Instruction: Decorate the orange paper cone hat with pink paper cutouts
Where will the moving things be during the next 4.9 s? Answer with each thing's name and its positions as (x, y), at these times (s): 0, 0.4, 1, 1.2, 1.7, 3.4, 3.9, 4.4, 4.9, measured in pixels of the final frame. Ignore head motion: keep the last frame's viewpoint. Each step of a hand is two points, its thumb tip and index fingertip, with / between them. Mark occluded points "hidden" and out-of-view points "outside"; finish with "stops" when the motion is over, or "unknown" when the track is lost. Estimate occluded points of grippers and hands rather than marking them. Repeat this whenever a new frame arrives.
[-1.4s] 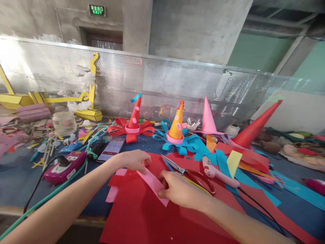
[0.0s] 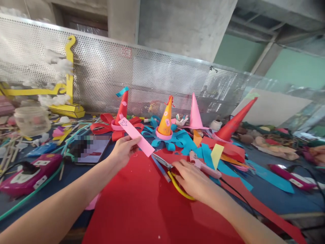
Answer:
pink paper strip with drawn star: (136, 136) (140, 140) (136, 143) (132, 140) (132, 140) (132, 144) (124, 137) (116, 136) (124, 138)
scissors with yellow and red handles: (173, 171) (173, 171) (173, 171) (173, 171) (168, 157) (160, 138) (166, 143) (161, 156) (166, 140)
left hand: (143, 138)/(141, 139) (145, 143)/(144, 143) (152, 149)/(149, 150) (149, 146)/(145, 146) (150, 145)/(148, 144) (152, 144)/(150, 146) (148, 137)/(145, 138) (143, 136)/(141, 135) (148, 139)/(143, 132)
right hand: (177, 172)/(173, 172) (175, 165)/(169, 163) (162, 152)/(163, 163) (180, 164)/(174, 164) (182, 165)/(175, 154) (157, 147)/(160, 151) (163, 152)/(162, 146) (166, 162)/(160, 154) (163, 147)/(165, 143)

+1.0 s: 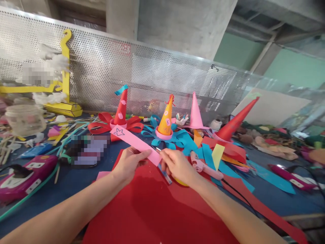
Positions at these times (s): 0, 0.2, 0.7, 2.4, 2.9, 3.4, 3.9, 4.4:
pink paper strip with drawn star: (137, 144) (132, 141) (131, 141) (131, 144) (123, 137) (116, 137) (124, 138) (118, 140)
scissors with yellow and red handles: (177, 178) (177, 178) (175, 161) (172, 147) (175, 152) (164, 161) (174, 147) (167, 160)
left hand: (153, 151)/(150, 151) (150, 147)/(146, 147) (151, 147)/(148, 145) (154, 146)/(151, 147) (149, 138)/(145, 139) (144, 137)/(141, 136) (150, 140)/(143, 132) (147, 136)/(139, 129)
right hand: (163, 153)/(164, 165) (182, 165)/(175, 166) (183, 167)/(177, 155) (159, 149)/(161, 153) (165, 153)/(163, 147) (167, 163)/(160, 155) (165, 148)/(166, 143) (167, 158)/(157, 159)

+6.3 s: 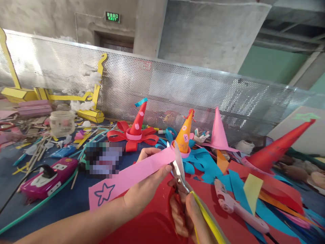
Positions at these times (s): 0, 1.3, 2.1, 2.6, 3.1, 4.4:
left hand: (169, 164)/(159, 158) (171, 162)/(162, 157) (173, 165)/(163, 159) (172, 167)/(163, 159) (174, 167)/(165, 161) (172, 168)/(166, 161)
right hand: (187, 191)/(170, 187) (191, 192)/(175, 208) (192, 190)/(174, 204) (191, 190)/(171, 199) (191, 192)/(170, 193) (190, 192)/(181, 222)

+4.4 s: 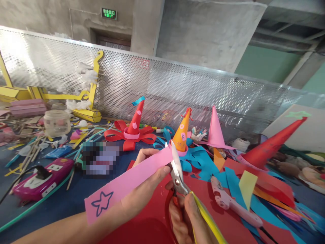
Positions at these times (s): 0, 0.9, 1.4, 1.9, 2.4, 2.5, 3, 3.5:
pink paper strip with drawn star: (131, 180) (130, 173) (131, 170) (132, 168) (135, 159) (138, 153) (140, 150) (142, 149)
scissors with yellow and red handles: (185, 192) (186, 193) (190, 196) (194, 199) (198, 200) (199, 202) (199, 202) (200, 204)
left hand: (169, 166)/(163, 160) (168, 163)/(159, 157) (166, 164)/(158, 157) (168, 164)/(159, 155) (167, 164)/(161, 151) (166, 162)/(164, 160) (165, 161)/(165, 163) (165, 160)/(164, 159)
right hand: (187, 190)/(178, 219) (188, 190)/(181, 216) (191, 193)/(178, 197) (192, 198)/(179, 198) (195, 205)/(178, 202) (194, 205)/(180, 202) (193, 205)/(176, 210) (195, 207)/(180, 203)

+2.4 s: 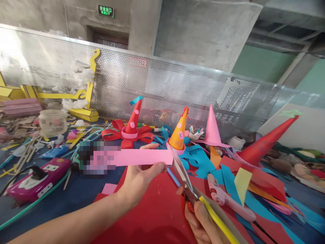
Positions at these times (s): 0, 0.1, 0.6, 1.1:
pink paper strip with drawn star: (132, 157) (136, 151) (138, 149) (140, 147)
left hand: (164, 162)/(159, 149) (163, 160)/(161, 158) (162, 159)/(162, 161) (162, 158)/(161, 157)
right hand: (191, 201)/(175, 199) (191, 201)/(177, 199) (189, 201)/(173, 207) (191, 203)/(177, 199)

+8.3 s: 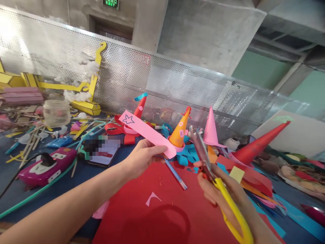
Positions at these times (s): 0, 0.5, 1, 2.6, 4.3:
pink paper strip with drawn star: (148, 133) (159, 140) (147, 138) (145, 142) (149, 137)
scissors with yellow and red handles: (213, 180) (196, 167) (191, 174) (187, 178) (195, 176)
left hand: (170, 149)/(171, 149) (182, 171)/(183, 160) (168, 147)/(166, 147) (169, 148)/(166, 148) (168, 150)/(169, 150)
right hand: (197, 174)/(193, 166) (178, 165)/(178, 167) (186, 173)/(175, 169) (185, 177)/(170, 175) (183, 177)/(180, 170)

